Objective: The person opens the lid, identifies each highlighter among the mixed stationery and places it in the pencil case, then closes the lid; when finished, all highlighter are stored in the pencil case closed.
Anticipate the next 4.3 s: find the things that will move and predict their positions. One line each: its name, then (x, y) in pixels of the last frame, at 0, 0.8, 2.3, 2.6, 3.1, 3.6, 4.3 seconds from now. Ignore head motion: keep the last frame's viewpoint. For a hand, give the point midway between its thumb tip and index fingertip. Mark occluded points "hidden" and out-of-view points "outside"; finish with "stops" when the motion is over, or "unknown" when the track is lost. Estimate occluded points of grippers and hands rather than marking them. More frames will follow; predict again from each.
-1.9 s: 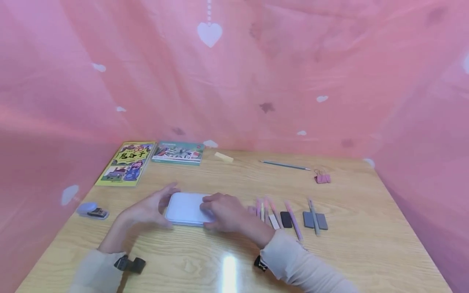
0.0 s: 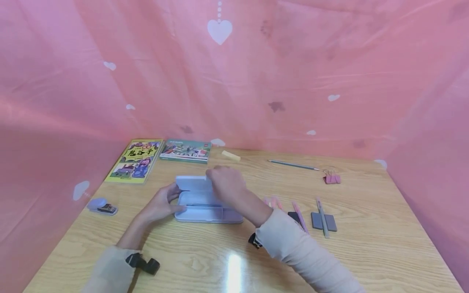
pink highlighter: (265, 202) hidden (265, 205) (265, 184) (219, 174) (195, 191) (197, 195)
right hand: (222, 182) (225, 168) (270, 197) (263, 182) (220, 175) (197, 194) (197, 197)

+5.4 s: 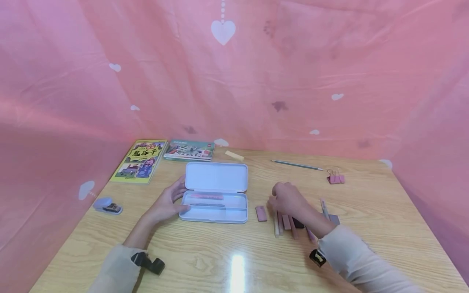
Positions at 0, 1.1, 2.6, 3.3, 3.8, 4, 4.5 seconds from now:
pale yellow highlighter: (276, 219) (273, 198) (198, 199) (201, 202) stops
right hand: (281, 202) (279, 195) (202, 199) (209, 188) (275, 185) (286, 190) (288, 203)

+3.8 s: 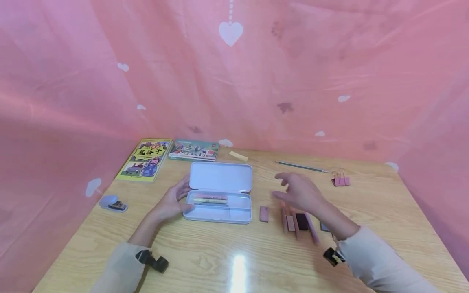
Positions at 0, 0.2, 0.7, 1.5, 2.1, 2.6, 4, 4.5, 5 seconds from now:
peach-capped highlighter: (284, 217) (284, 217) (284, 214) (242, 178) (205, 191) (206, 195) (209, 197) stops
orange-capped highlighter: (295, 222) (295, 222) (295, 222) (295, 222) (295, 222) (295, 222) (296, 222) (299, 197) (249, 180)
right hand: (280, 186) (290, 191) (292, 204) (244, 178) (207, 189) (208, 194) (300, 210) (298, 191) (250, 180)

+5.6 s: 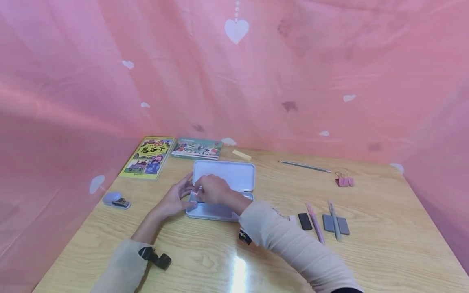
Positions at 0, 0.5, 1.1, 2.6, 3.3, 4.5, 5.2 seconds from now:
pink-purple highlighter: (316, 224) (316, 224) hidden (292, 189) (224, 192) (228, 195) (228, 195)
right hand: (203, 195) (203, 197) (266, 190) (282, 179) (223, 189) (313, 188) (337, 207)

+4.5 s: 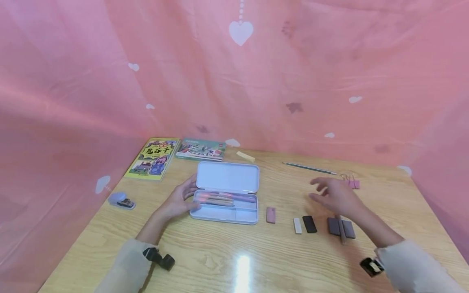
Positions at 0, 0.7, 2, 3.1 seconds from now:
grey highlighter: (341, 226) (339, 223) (227, 198) (224, 199)
right hand: (317, 190) (341, 210) (238, 195) (241, 191)

